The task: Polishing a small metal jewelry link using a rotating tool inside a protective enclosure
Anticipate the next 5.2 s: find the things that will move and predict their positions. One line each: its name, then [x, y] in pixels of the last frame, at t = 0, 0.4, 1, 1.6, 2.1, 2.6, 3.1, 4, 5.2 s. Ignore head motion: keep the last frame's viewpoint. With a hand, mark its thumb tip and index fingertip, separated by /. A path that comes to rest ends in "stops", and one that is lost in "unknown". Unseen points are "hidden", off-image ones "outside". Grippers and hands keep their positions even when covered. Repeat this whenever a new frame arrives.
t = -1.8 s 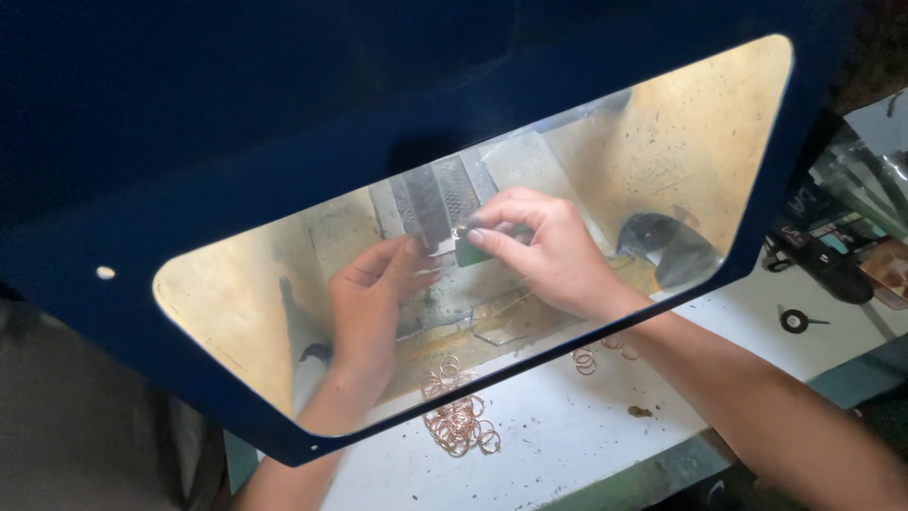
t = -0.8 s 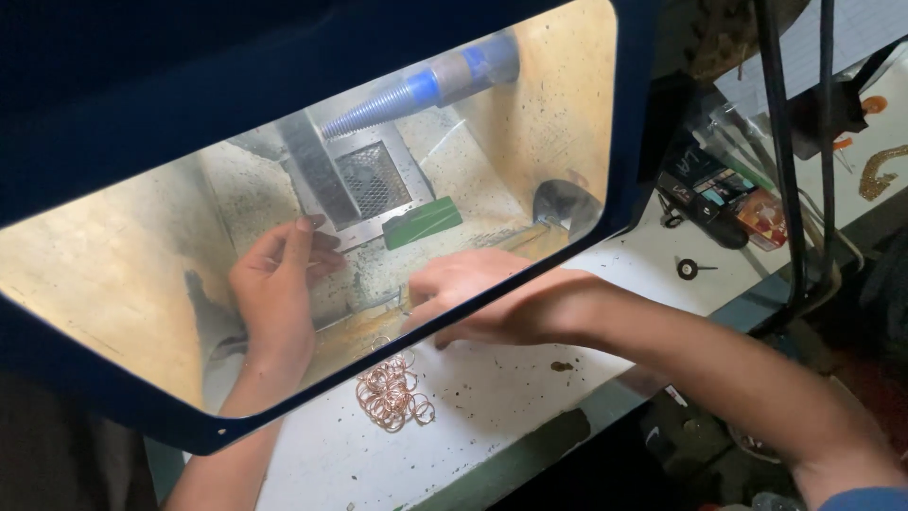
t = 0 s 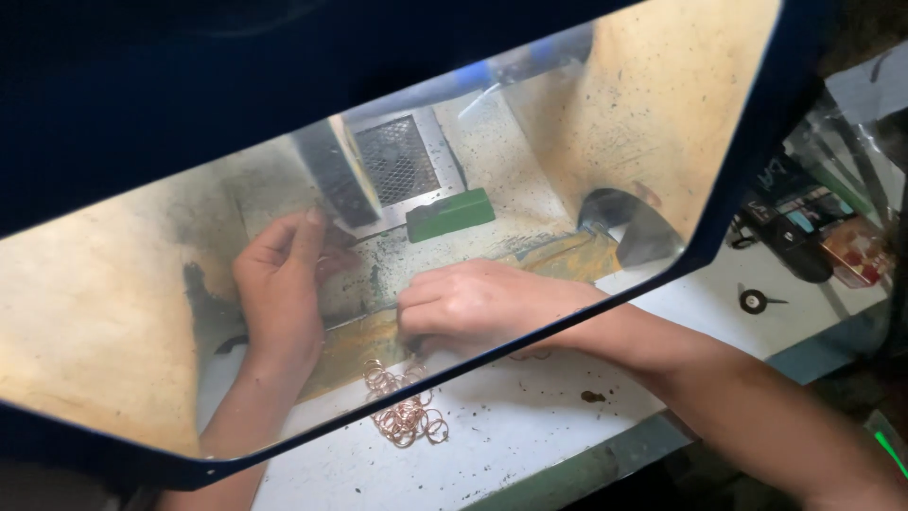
small metal ring link: hidden hidden [365, 309] [402, 247] [387, 231] [375, 229] [365, 228] [356, 262] [348, 259]
left hand: [318, 217]/[331, 225] [327, 215]/[348, 225] [304, 212]/[320, 220] [417, 273]/[392, 247] [379, 246]/[360, 233] [359, 231]/[337, 218] [351, 226]/[326, 219] [349, 297]/[326, 301] [335, 286]/[313, 272]
right hand: [412, 347]/[407, 339] [413, 329]/[403, 332] [388, 302]/[360, 299] [406, 259]/[397, 245] [394, 239]/[387, 234] [372, 229]/[369, 229] [367, 226]/[368, 230] [374, 263]/[374, 274] [365, 263]/[360, 264]

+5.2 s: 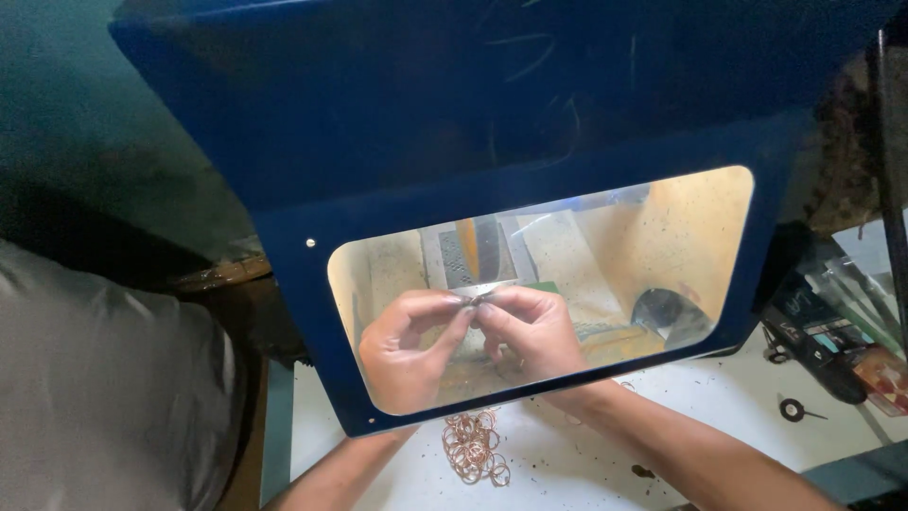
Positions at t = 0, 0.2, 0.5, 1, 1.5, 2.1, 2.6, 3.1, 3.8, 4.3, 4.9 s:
left hand: [472, 314]/[461, 302] [480, 319]/[466, 313] [484, 322]/[470, 312] [472, 316]/[465, 303] [475, 290]/[450, 285] [474, 296]/[463, 286] [474, 300]/[465, 286] [469, 290]/[458, 279] [475, 298]/[465, 284] [478, 294]/[471, 293] [468, 301]/[465, 304]
right hand: [479, 311]/[471, 313] [481, 313]/[478, 320] [482, 315]/[475, 320] [483, 322]/[479, 316] [478, 301]/[479, 294] [484, 297]/[481, 292] [476, 302]/[473, 285] [471, 300]/[464, 287] [476, 301]/[472, 292] [486, 301]/[481, 299] [484, 296]/[482, 308]

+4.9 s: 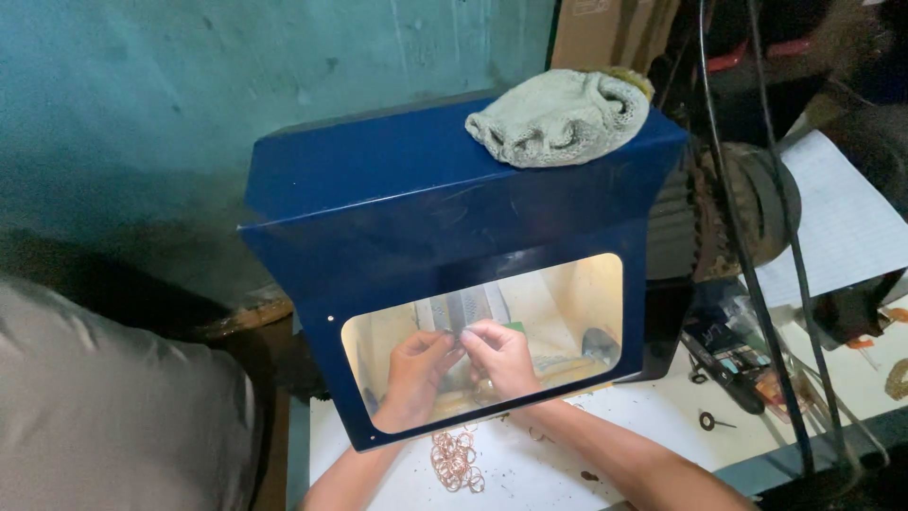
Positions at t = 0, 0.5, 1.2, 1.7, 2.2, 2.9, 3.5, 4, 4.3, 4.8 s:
left hand: [450, 340]/[448, 342] [452, 336]/[441, 322] [455, 337]/[448, 333] [453, 345]/[445, 340] [450, 340]/[445, 330] [455, 348]/[448, 333] [452, 341]/[448, 332] [442, 333]/[434, 327] [440, 332]/[433, 322] [436, 335]/[430, 320]

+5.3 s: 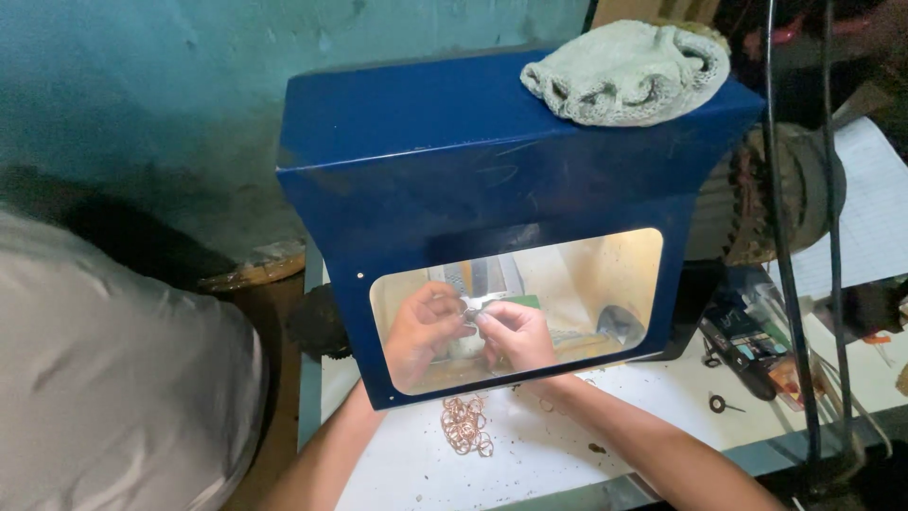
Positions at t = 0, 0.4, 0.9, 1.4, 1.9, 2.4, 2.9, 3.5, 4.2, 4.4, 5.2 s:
right hand: [478, 317]/[475, 322] [479, 303]/[476, 302] [473, 309]/[470, 303] [469, 317]/[466, 309] [476, 318]/[474, 309] stops

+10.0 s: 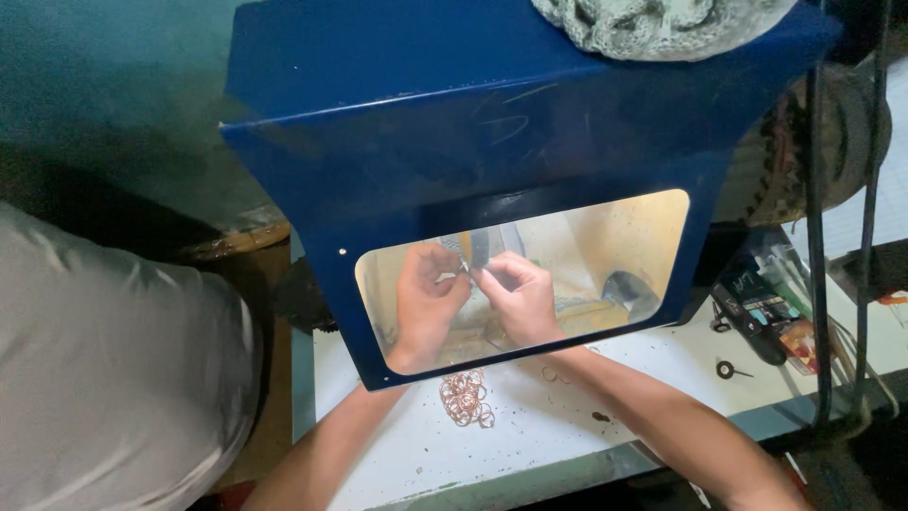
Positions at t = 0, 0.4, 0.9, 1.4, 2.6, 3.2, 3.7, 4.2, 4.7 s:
left hand: [466, 279]/[446, 255] [470, 280]/[461, 266] [469, 273]/[465, 265] [464, 272]/[457, 263] [469, 275]/[466, 271] [468, 272]/[469, 269] [473, 270]/[478, 273] [472, 268]/[474, 268] [470, 284]/[458, 268]

